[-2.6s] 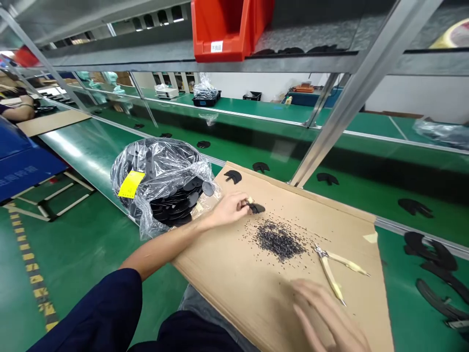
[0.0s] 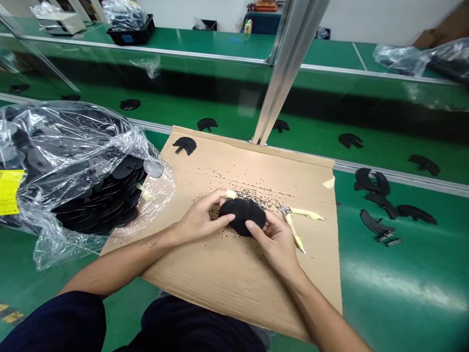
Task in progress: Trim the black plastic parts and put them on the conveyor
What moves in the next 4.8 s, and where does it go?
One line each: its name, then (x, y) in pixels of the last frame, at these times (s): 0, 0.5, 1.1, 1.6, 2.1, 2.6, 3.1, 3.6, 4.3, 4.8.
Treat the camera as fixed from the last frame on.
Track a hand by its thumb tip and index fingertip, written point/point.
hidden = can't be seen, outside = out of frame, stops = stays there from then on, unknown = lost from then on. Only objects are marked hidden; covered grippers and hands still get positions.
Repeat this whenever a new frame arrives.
yellow-handled cutters: (295, 218) (295, 218) (295, 218) (295, 218) (295, 218) (295, 218) (295, 218) (295, 218) (283, 208) (259, 223)
notched black plastic part: (249, 217) (245, 218) (245, 222) (238, 232) (238, 232) (238, 233) (233, 239) (230, 232) (226, 213) (230, 214)
rounded black plastic plate: (234, 213) (237, 216) (239, 221) (233, 230) (233, 230) (234, 232) (228, 240) (227, 232) (224, 212) (227, 213)
left hand: (233, 213)/(234, 196) (235, 216)/(233, 200) (240, 225)/(241, 205) (238, 239)/(244, 218) (236, 236)/(242, 222) (238, 240)/(245, 224) (236, 235)/(239, 231) (235, 227)/(240, 227) (237, 220)/(239, 209) (237, 219)/(239, 209)
right hand: (246, 219)/(244, 213) (241, 223)/(242, 219) (245, 223)/(245, 224) (242, 231)/(242, 235) (240, 232)/(241, 236) (239, 232)/(240, 241) (238, 233)/(237, 227) (244, 231)/(242, 230) (281, 214)/(281, 199) (254, 226)/(252, 211)

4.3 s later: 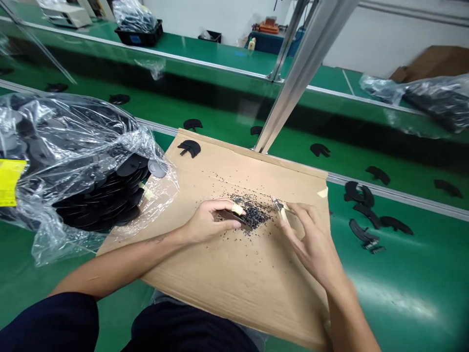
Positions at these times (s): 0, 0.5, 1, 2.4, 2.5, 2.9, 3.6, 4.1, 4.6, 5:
yellow-handled cutters: (283, 213) (263, 224) (262, 226) (282, 230) (276, 224) (266, 228) (274, 227) (277, 222) (280, 224) (282, 224)
notched black plastic part: (231, 216) (235, 215) (239, 219) (240, 215) (241, 216) (244, 224) (247, 230) (241, 211) (220, 119) (205, 120)
rounded black plastic plate: (229, 215) (233, 214) (237, 218) (238, 214) (239, 215) (242, 224) (245, 230) (240, 210) (219, 119) (205, 120)
notched black plastic part: (193, 124) (193, 124) (193, 124) (193, 124) (193, 124) (193, 124) (193, 124) (193, 124) (193, 124) (187, 116)
left hand: (242, 223)/(242, 212) (242, 222)/(243, 212) (242, 226)/(245, 217) (239, 219)/(243, 211) (239, 220)/(243, 212) (237, 223)/(245, 217) (238, 226)/(249, 223) (232, 194)/(237, 201) (217, 124)/(215, 122) (191, 116)/(187, 110)
right hand: (281, 219)/(280, 205) (256, 229)/(255, 215) (255, 231)/(256, 218) (264, 232)/(266, 218) (265, 227)/(266, 214) (261, 227)/(257, 217) (267, 224)/(261, 218) (273, 219)/(268, 211) (276, 220)/(268, 212) (277, 222)/(270, 213)

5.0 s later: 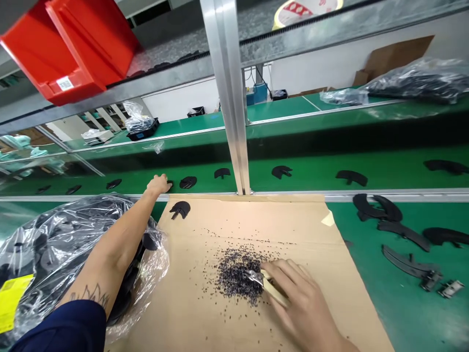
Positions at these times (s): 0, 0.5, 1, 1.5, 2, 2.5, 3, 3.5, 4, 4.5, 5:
yellow-handled cutters: (267, 285) (269, 288) (270, 290) (280, 283) (281, 280) (282, 282) (277, 289) (277, 298) (267, 314) (263, 310) (260, 316)
notched black plastic part: (169, 184) (189, 190) (243, 295) (253, 290) (257, 294) (259, 289) (249, 293) (244, 296) (237, 303) (232, 299) (230, 306)
rounded black plastic plate: hidden hidden hidden hidden (238, 290) (243, 283) (236, 289) (236, 294) (234, 302) (229, 299) (226, 305)
left hand: (175, 180)/(172, 177) (193, 194)/(192, 190) (183, 266)/(182, 272) (143, 243)/(150, 243) (216, 293)/(239, 291) (224, 294)/(243, 280) (233, 286)/(235, 268) (237, 294)/(241, 288) (238, 305)/(241, 284) (237, 306)/(239, 279) (235, 309)/(239, 287)
right hand: (271, 277)/(259, 267) (266, 281)/(255, 265) (250, 286)/(252, 278) (258, 277)/(263, 277) (258, 279)/(267, 281) (258, 279)/(263, 279) (253, 284)/(254, 279) (254, 292)/(255, 282) (248, 303)/(249, 308) (250, 297)/(245, 301) (247, 303)/(242, 306)

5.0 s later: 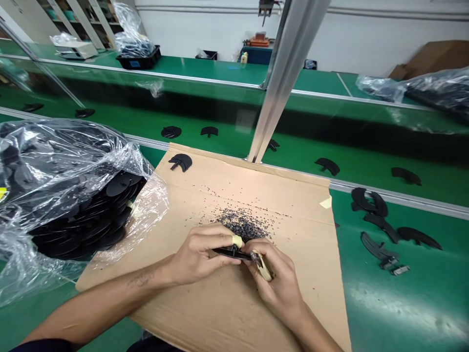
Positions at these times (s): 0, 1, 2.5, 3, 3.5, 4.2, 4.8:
yellow-handled cutters: (261, 266) (261, 264) (259, 252) (256, 253) (257, 249) (252, 261) (266, 253)
notched black plastic part: (235, 254) (229, 253) (229, 243) (230, 248) (229, 249) (230, 243) (231, 244)
rounded black plastic plate: (231, 253) (225, 254) (226, 243) (227, 248) (227, 249) (227, 242) (229, 244)
left hand: (240, 257)/(247, 241) (230, 261)/(242, 245) (230, 248)/(237, 237) (230, 251)/(240, 240) (233, 257)/(241, 244) (227, 241)/(234, 233) (227, 245)/(234, 236)
right hand: (248, 254)/(245, 256) (247, 255)/(245, 255) (257, 244)/(249, 240) (255, 244)/(251, 240) (259, 243)/(250, 239) (253, 249)/(245, 251) (262, 245)/(254, 239)

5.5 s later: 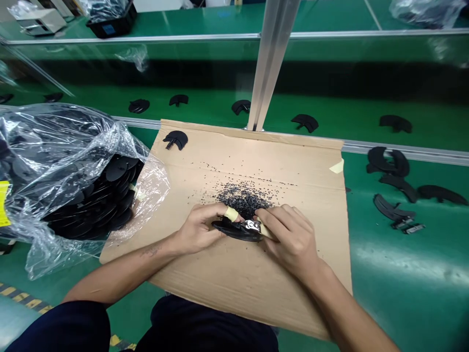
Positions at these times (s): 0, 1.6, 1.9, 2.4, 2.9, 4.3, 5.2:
yellow-handled cutters: (259, 228) (269, 218) (270, 218) (274, 221) (272, 217) (279, 213) (268, 225)
notched black plastic part: (237, 230) (198, 106) stops
rounded black plastic plate: (234, 230) (198, 106) stops
notched black plastic part: (178, 100) (182, 97) (188, 90) (246, 230) (256, 230) (257, 229) (245, 230)
rounded black plastic plate: hidden hidden hidden hidden (128, 165) (241, 220) (240, 227)
left hand: (237, 226)/(239, 221) (178, 104)/(178, 98) (179, 89)/(183, 90) (234, 207)/(238, 206) (124, 167)/(122, 169) (246, 213)/(253, 202) (243, 221)/(252, 212)
right hand: (262, 216)/(253, 213) (273, 214)/(264, 204) (275, 213)/(265, 203) (257, 213)/(254, 203) (259, 211)/(255, 204) (259, 211)/(262, 216) (252, 217)/(253, 215)

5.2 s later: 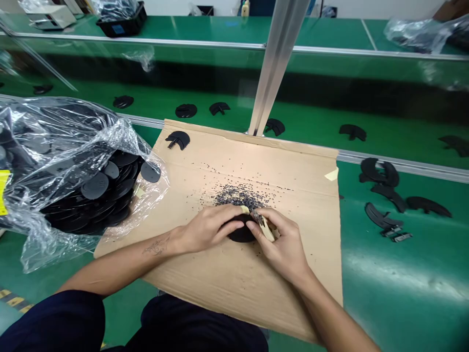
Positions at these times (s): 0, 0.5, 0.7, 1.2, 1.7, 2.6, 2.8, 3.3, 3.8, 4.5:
yellow-handled cutters: (265, 227) (268, 229) (262, 230) (261, 232) (259, 233) (265, 235) (259, 240) (260, 238) (277, 231) (258, 227)
notched black plastic part: (243, 229) (238, 221) (235, 221) (236, 219) (234, 225) (232, 233) (228, 237) (231, 232) (235, 219) (232, 219)
rounded black plastic plate: (237, 228) (232, 220) (230, 221) (232, 218) (229, 224) (228, 234) (223, 238) (226, 233) (233, 217) (229, 218)
left hand: (241, 221)/(249, 213) (241, 221)/(242, 210) (243, 228)/(245, 210) (239, 224)/(247, 210) (240, 229)/(245, 216) (238, 225)/(240, 223) (237, 232)/(238, 230) (235, 221)/(239, 228) (239, 225)/(241, 212) (238, 228)/(239, 214)
right hand: (249, 218)/(250, 216) (251, 220)/(251, 221) (247, 223)/(248, 224) (246, 224)/(246, 225) (246, 227)/(244, 226) (245, 230)/(246, 231) (241, 235)/(241, 237) (246, 232)/(245, 234) (256, 222)/(256, 220) (258, 221)/(250, 215)

